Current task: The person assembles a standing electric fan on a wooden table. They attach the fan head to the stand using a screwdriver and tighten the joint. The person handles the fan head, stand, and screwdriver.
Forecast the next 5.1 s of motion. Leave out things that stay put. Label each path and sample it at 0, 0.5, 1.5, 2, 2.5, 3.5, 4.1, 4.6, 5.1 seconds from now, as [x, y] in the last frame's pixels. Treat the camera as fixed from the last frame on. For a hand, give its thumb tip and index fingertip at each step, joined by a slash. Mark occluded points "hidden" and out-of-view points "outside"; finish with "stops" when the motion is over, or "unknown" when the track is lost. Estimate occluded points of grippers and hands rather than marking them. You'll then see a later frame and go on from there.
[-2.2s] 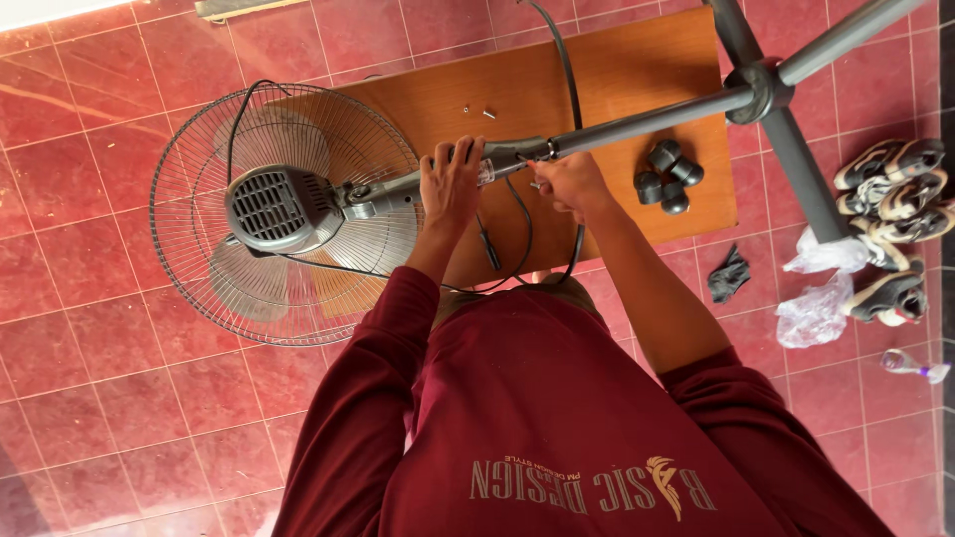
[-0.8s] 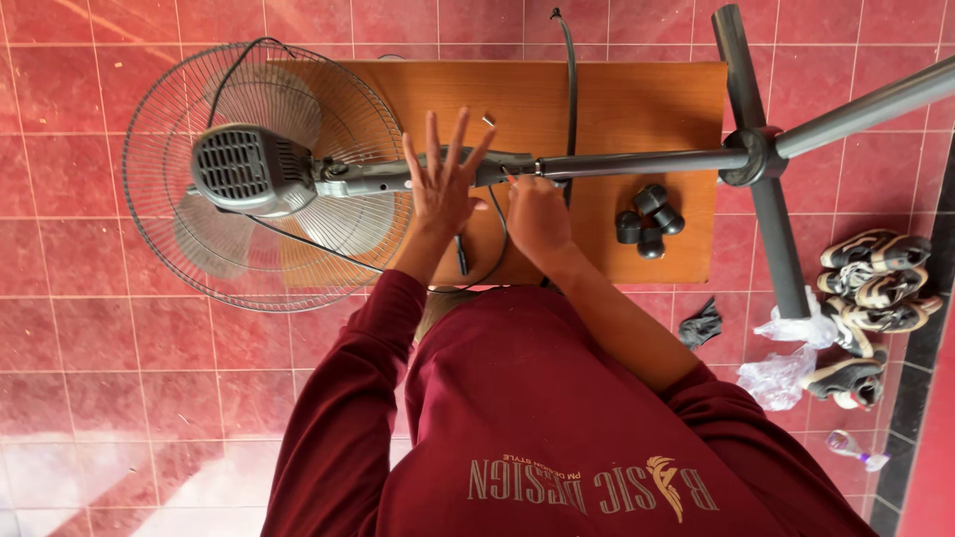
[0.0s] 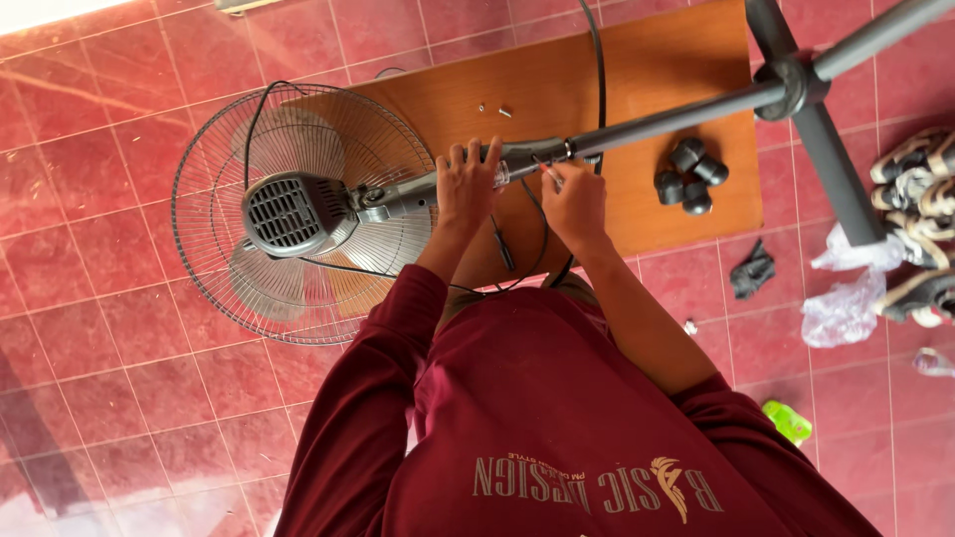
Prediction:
clear-handled screwdriver: [551, 175] [553, 179] [556, 185] [555, 175] [558, 190] [565, 192] [546, 179] [559, 192] [556, 186]
left hand: [499, 187]/[495, 137] [499, 187]/[496, 139] [502, 198]/[500, 140] [492, 184]/[499, 142] [496, 191]/[498, 145] [502, 189]/[505, 158] [502, 188]/[505, 156] [544, 178]/[543, 177] [517, 188]/[509, 150]
right hand: [545, 171]/[548, 173] [546, 174]/[547, 174] [566, 173]/[552, 175] [554, 166]/[553, 184] [564, 176]/[551, 180] [567, 174]/[551, 178] [543, 189]/[540, 177] [565, 170]/[549, 180] [556, 176]/[547, 191]

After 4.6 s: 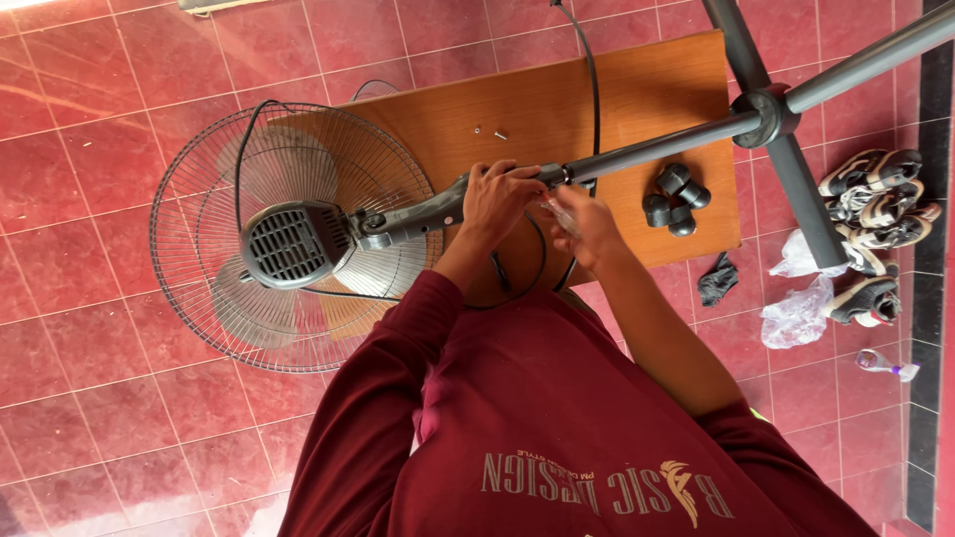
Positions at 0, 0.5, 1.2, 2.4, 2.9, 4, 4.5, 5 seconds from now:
left hand: [543, 197]/[542, 196] [515, 206]/[506, 169] [514, 207]/[507, 169] [538, 202]/[537, 176] [531, 208]/[522, 170] [523, 209]/[506, 172] [513, 219]/[493, 168] [511, 215]/[493, 170]
right hand: [563, 189]/[547, 199] [554, 195]/[546, 209] [560, 194]/[548, 200] [564, 195]/[550, 207] [544, 201]/[551, 204] [542, 207]/[557, 218] [562, 197]/[544, 212] [547, 203]/[559, 216]

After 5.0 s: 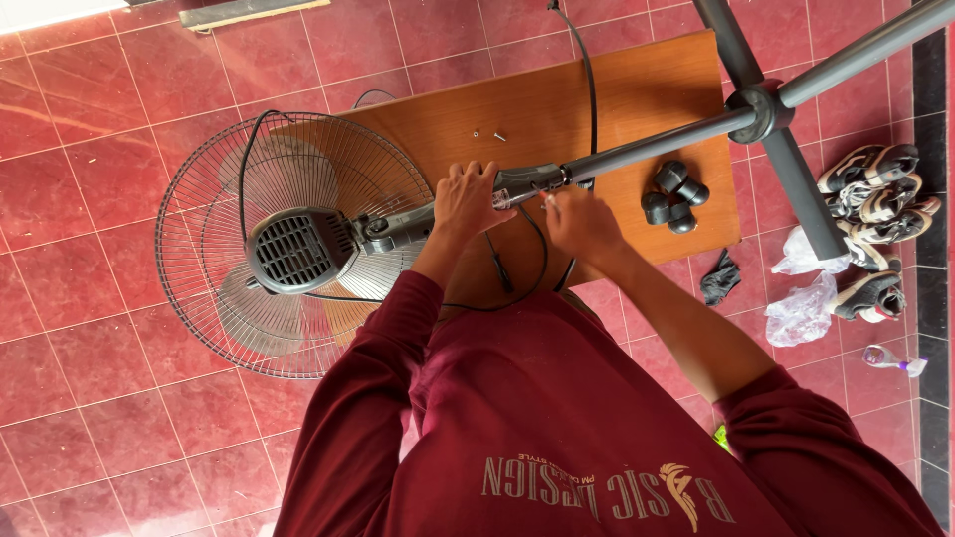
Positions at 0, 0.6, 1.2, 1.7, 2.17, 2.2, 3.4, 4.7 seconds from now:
left hand: [512, 215]/[492, 170] [539, 196]/[537, 193] [543, 202]/[545, 176] [537, 199]/[535, 197] [531, 205]/[527, 163] [532, 205]/[528, 166] [536, 200]/[541, 195] [538, 195]/[540, 193]
right hand: [547, 201]/[559, 214] [570, 189]/[544, 210] [542, 200]/[557, 203] [569, 197]/[543, 210] [545, 202]/[545, 204] [543, 205]/[546, 202] [529, 204]/[546, 204] [601, 179]/[589, 186]

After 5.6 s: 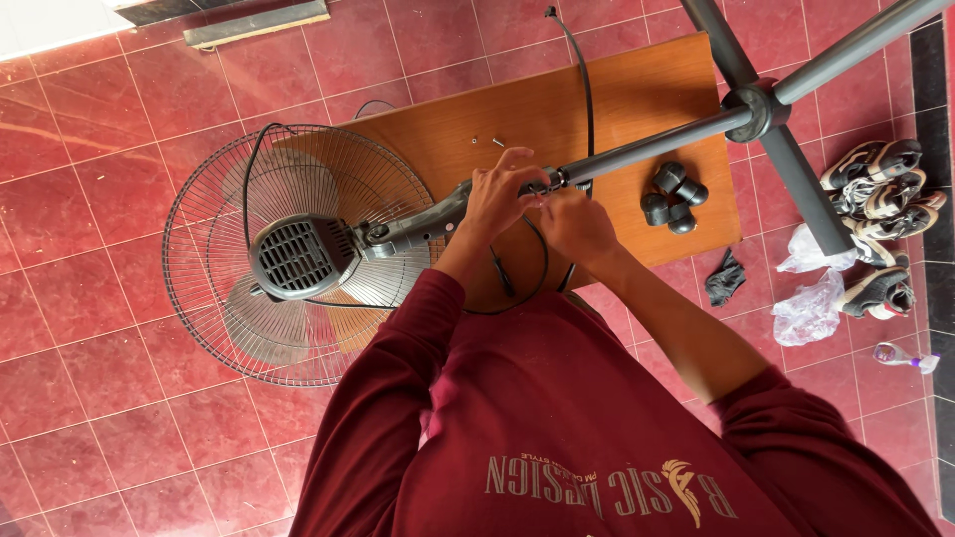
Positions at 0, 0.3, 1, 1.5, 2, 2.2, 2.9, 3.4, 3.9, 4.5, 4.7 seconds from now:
clear-handled screwdriver: [545, 203] [558, 209] [550, 199] [567, 198] [559, 199] [563, 200] [563, 199] [557, 201] [565, 204] stops
right hand: [543, 202]/[546, 205] [552, 194]/[553, 202] [545, 205]/[557, 201] [557, 190]/[554, 197] [555, 202]/[561, 226] [561, 193]/[562, 215] [557, 198]/[566, 206] [556, 208]/[557, 194] [558, 201]/[562, 204] [567, 194]/[566, 200] [559, 204]/[566, 202]

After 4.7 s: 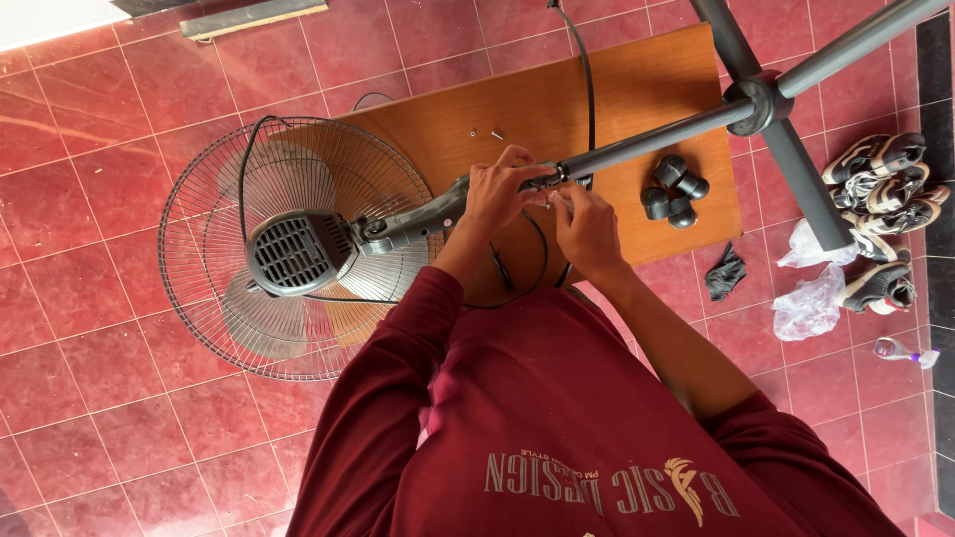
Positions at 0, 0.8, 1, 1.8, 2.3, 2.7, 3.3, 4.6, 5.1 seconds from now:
left hand: [548, 200]/[551, 179] [539, 205]/[546, 172] [545, 200]/[546, 189] [523, 203]/[513, 147] [522, 204]/[509, 165] [519, 209]/[510, 164] [508, 209]/[512, 163] [500, 199]/[513, 160] [501, 199]/[512, 160]
right hand: [555, 199]/[561, 196] [551, 203]/[553, 216] [547, 209]/[555, 207] [554, 206]/[543, 191] [546, 212]/[551, 192] [564, 193]/[548, 197] [564, 192]/[558, 180] [556, 201]/[553, 190] [559, 207]/[552, 188]

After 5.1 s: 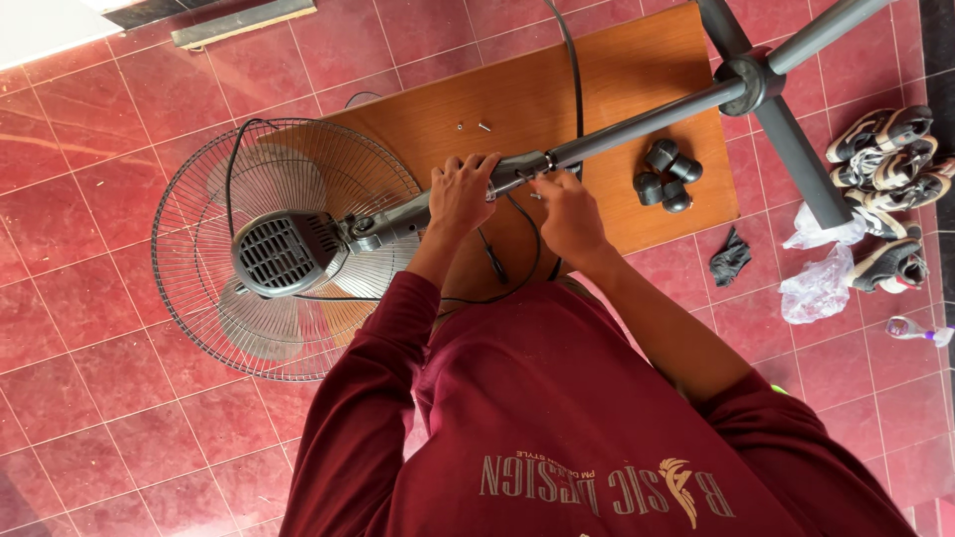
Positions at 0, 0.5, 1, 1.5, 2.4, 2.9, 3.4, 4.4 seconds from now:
clear-handled screwdriver: [536, 185] [540, 188] [553, 198] [559, 223] [551, 209] [559, 221] [549, 206] [545, 212]
left hand: [486, 195]/[496, 155] [485, 197]/[494, 156] [487, 198]/[495, 156] [494, 204]/[495, 162] [492, 214]/[485, 166] [495, 219]/[493, 168] [489, 218]/[497, 164] [480, 216]/[488, 172]
right hand: [544, 200]/[536, 181] [544, 187]/[534, 178] [558, 210]/[555, 192] [560, 220]/[559, 215] [554, 205]/[547, 213] [564, 212]/[549, 210] [550, 219]/[550, 222] [545, 211]/[540, 229]

